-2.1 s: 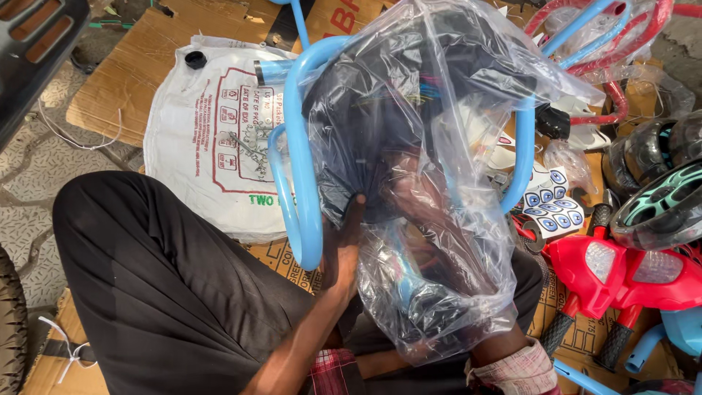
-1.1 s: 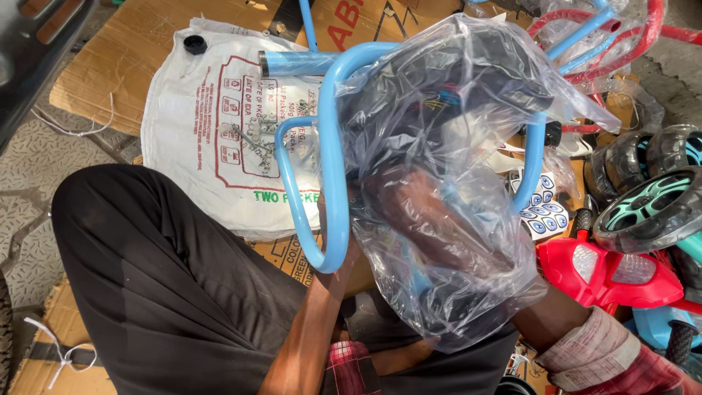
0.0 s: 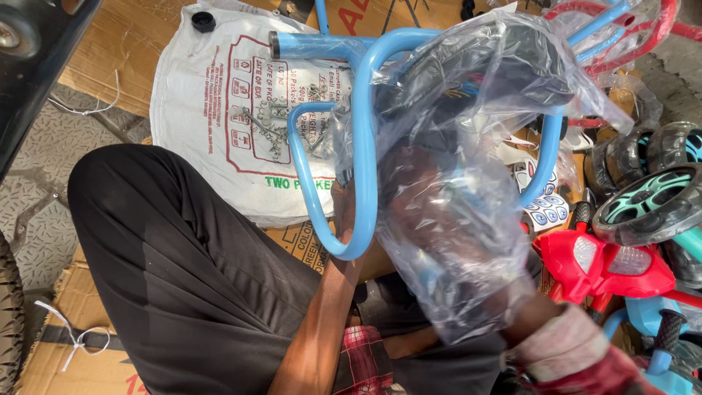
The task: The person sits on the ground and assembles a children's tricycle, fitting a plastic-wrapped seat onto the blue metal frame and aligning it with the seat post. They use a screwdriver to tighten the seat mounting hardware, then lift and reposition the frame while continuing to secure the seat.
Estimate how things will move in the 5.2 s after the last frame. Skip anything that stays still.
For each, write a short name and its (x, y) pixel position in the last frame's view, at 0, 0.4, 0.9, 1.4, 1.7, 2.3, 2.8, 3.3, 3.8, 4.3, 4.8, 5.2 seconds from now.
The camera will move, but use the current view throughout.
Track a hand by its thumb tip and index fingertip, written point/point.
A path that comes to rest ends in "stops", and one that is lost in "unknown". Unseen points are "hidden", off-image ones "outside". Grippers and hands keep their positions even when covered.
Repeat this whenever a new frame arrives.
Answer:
blue metal tricycle frame: (364, 148) (366, 142) (360, 147) (344, 145) (348, 139) (350, 142) (355, 146) (356, 148) (350, 145) (340, 144) (321, 134) (311, 133)
black seat wrapped in clear plastic: (461, 121) (456, 114) (454, 114) (449, 119) (448, 116) (451, 119) (457, 117) (455, 118) (450, 121) (446, 117) (431, 123) (417, 120)
left hand: (337, 166)/(354, 143) (346, 172)/(359, 138) (359, 157)/(369, 148) (352, 165)/(364, 158) (345, 164)/(355, 156) (350, 159)/(362, 154) (354, 163)/(364, 162) (358, 163)/(372, 160) (353, 174)/(365, 167) (353, 171)/(365, 173) (350, 168)/(364, 158) (346, 169)/(367, 153)
right hand: (416, 200)/(397, 198) (415, 202)/(395, 200) (424, 197)/(403, 196) (446, 201)/(424, 197) (446, 202)/(424, 200) (453, 205)/(431, 203) (456, 206)/(433, 204) (457, 204)/(433, 201) (470, 207)/(446, 204) (479, 210)/(454, 205) (487, 210)/(461, 203) (486, 208)/(460, 201)

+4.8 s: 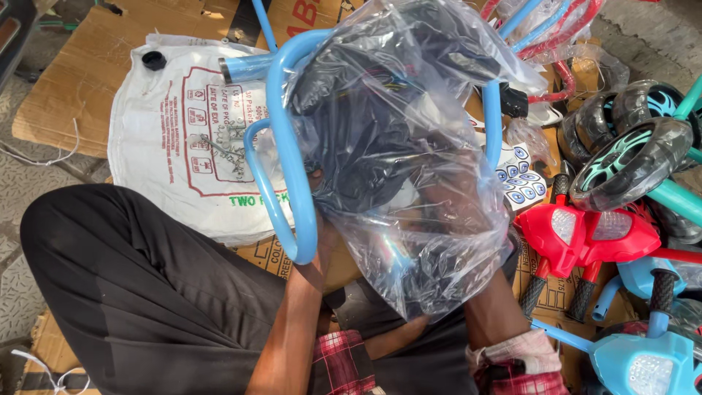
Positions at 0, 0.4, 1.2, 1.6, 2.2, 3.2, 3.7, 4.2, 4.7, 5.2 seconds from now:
blue metal tricycle frame: (288, 148) (275, 149) (289, 153) (293, 152) (290, 156) (292, 155) (291, 154) (287, 154) (287, 153) (276, 159)
black seat wrapped in clear plastic: (395, 121) (380, 120) (391, 122) (394, 121) (392, 123) (392, 119) (391, 119) (390, 120) (391, 119) (386, 123)
left hand: (322, 177)/(335, 165) (315, 178)/(335, 160) (322, 186)/(335, 168) (327, 190)/(338, 171) (327, 194)/(337, 175) (330, 202)/(338, 182) (332, 201)/(340, 179) (330, 198)/(336, 176) (331, 205)/(336, 183) (327, 207)/(331, 183)
right hand: (467, 197)/(441, 195) (466, 195)/(441, 193) (470, 194)/(445, 194) (477, 193)/(450, 191) (471, 191)/(443, 190) (457, 199)/(435, 192) (448, 187)/(428, 177) (443, 205)/(425, 191) (444, 221)/(429, 203) (429, 228)/(418, 207)

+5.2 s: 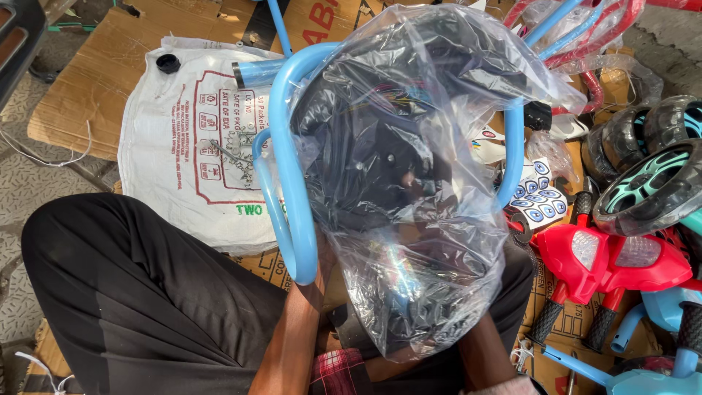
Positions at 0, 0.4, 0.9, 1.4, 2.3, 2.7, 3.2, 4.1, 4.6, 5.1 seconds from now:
blue metal tricycle frame: (286, 165) (280, 162) (366, 159) outside outside (356, 7) (384, 53) (382, 83) (379, 79) (379, 78)
black seat wrapped in clear plastic: (400, 132) (392, 133) (364, 36) outside outside outside outside outside outside outside
left hand: (336, 216)/(341, 191) (333, 206)/(337, 180) (343, 172)/(332, 147) outside outside outside outside outside outside outside
right hand: (440, 243)/(429, 219) (422, 268)/(414, 240) (410, 268)/(419, 195) outside (392, 217)/(388, 214) (386, 224)/(385, 221) (388, 178)/(429, 140) (424, 68)/(414, 25) (436, 52)/outside (448, 65)/outside

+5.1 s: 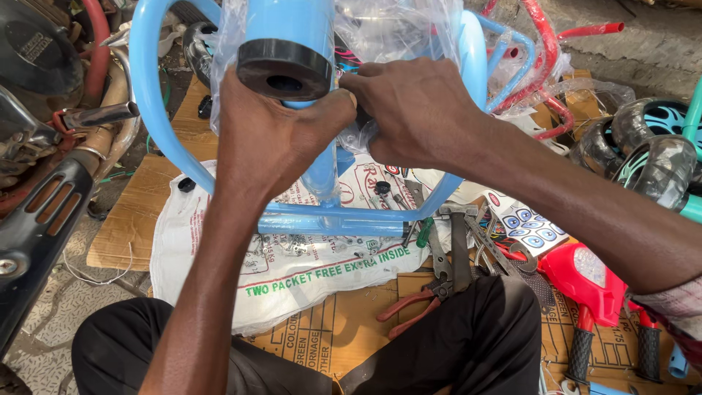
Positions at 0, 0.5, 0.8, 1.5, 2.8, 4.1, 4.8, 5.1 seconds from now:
blue metal tricycle frame: (320, 165) (325, 167) (325, 140) (340, 151) (340, 187) (371, 163) (376, 170) (368, 168)
black seat wrapped in clear plastic: (356, 55) (367, 65) (370, 65) (423, 101) (432, 156) (405, 133) (407, 141) (393, 144)
left hand: (341, 103)/(320, 100) (345, 95)/(331, 85) (353, 60)/(289, 14) (379, 15)/outside (397, 85)/(371, 39) (387, 195)/(375, 179) (408, 210)/(385, 184) (399, 213)/(379, 190)
right hand: (387, 137)/(352, 87) (365, 162)/(346, 124) (373, 141)/(359, 124) (400, 146)/(404, 128) (638, 208)/(665, 156) (425, 191)/(435, 149) (425, 197)/(443, 141) (421, 210)/(424, 148)

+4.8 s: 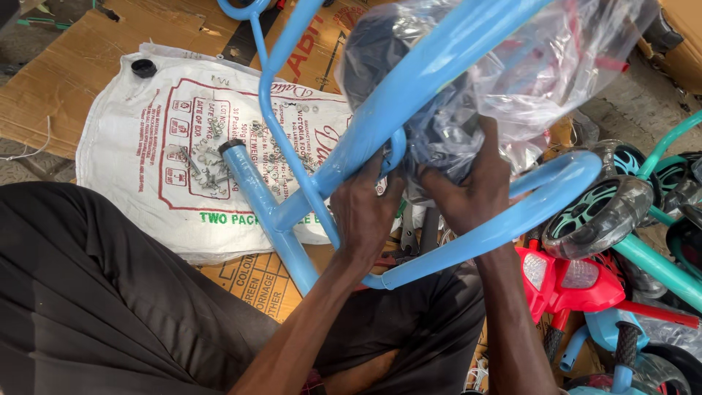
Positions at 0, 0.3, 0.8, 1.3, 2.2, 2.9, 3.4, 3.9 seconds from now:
blue metal tricycle frame: (378, 126) (373, 121) (362, 120) (364, 117) (372, 111) (384, 120) (379, 128) (382, 123)
black seat wrapped in clear plastic: (439, 104) (428, 101) (405, 96) (403, 95) (408, 96) (415, 106) (412, 101) (415, 108)
left hand: (397, 177)/(384, 143) (390, 178)/(379, 149) (379, 179)/(363, 152) (377, 178)/(365, 154) (364, 202)/(338, 178) (372, 167)/(367, 123) (370, 175)/(368, 133) (369, 179)/(370, 133)
right hand: (426, 170)/(462, 118) (421, 181)/(445, 118) (401, 194)/(416, 131) (409, 192)/(426, 117) (398, 184)/(415, 144) (411, 178)/(447, 123) (414, 182)/(444, 116) (405, 191)/(432, 145)

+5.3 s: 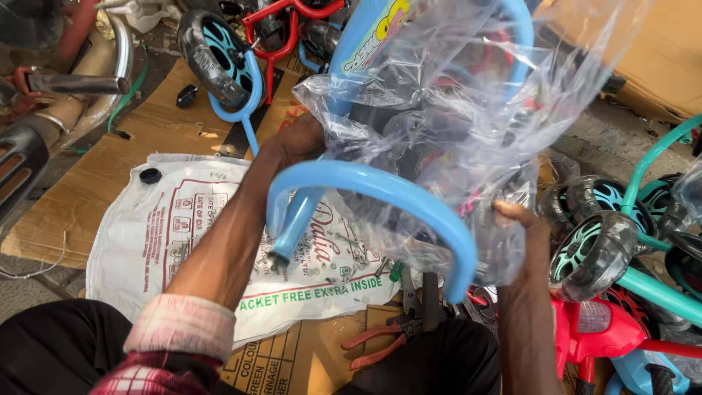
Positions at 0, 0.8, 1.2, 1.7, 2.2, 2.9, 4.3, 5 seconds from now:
blue metal tricycle frame: (356, 165) (318, 111) (300, 131) (301, 121) (303, 120) (300, 121) (304, 119) (308, 131)
black seat wrapped in clear plastic: (433, 165) (342, 116) (317, 62) (318, 61) (324, 57) (326, 61) (330, 61) (330, 66)
left hand: (348, 125)/(362, 109) (243, 107)/(239, 109) (213, 61)/(223, 63) (221, 31)/(219, 49) (224, 24)/(229, 41) (235, 38)/(239, 57) (249, 80)/(259, 87) (230, 95)/(253, 100)
right hand: (509, 206)/(492, 197) (389, 151)/(368, 142) (460, 82)/(423, 94) (439, 59)/(403, 59) (442, 50)/(400, 61) (443, 56)/(404, 66) (412, 105)/(389, 104) (405, 121)/(390, 110)

